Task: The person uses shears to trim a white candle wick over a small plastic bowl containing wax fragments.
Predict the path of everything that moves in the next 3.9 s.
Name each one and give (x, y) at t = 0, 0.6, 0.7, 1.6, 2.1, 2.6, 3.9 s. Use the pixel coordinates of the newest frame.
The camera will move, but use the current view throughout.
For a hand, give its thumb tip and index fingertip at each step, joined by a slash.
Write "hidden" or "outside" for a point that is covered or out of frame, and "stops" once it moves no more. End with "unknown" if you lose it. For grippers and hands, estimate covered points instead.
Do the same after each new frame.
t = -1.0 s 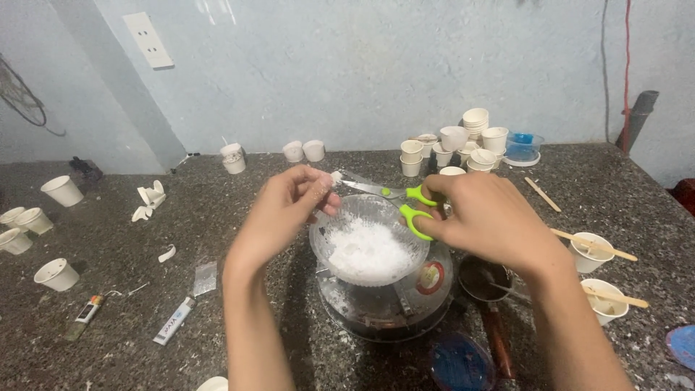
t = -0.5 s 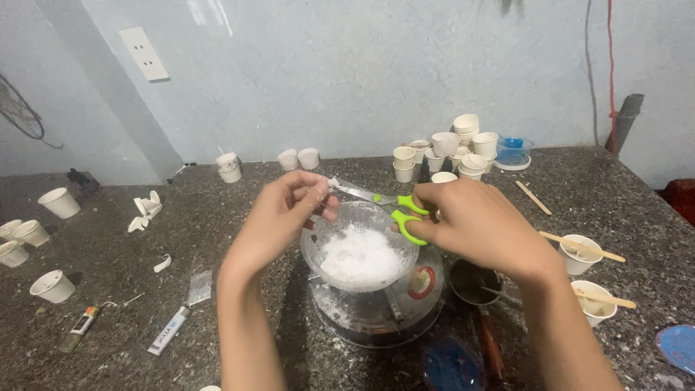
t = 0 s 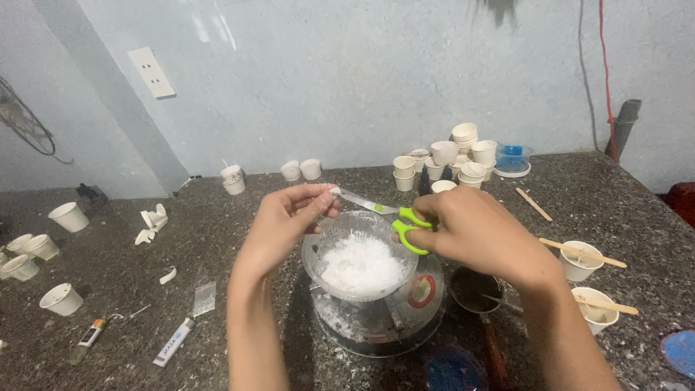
left hand: (333, 196)/(329, 191) (330, 202)/(330, 195) (333, 202)/(331, 194) (344, 197)/(347, 194) (347, 199)/(344, 191) (340, 195)/(340, 189) (339, 198)/(345, 188)
right hand: (411, 231)/(436, 244) (412, 229)/(431, 246) (416, 228)/(437, 248) (415, 227)/(442, 243) (420, 232)/(449, 250) (417, 232)/(447, 254) (419, 234)/(459, 238)

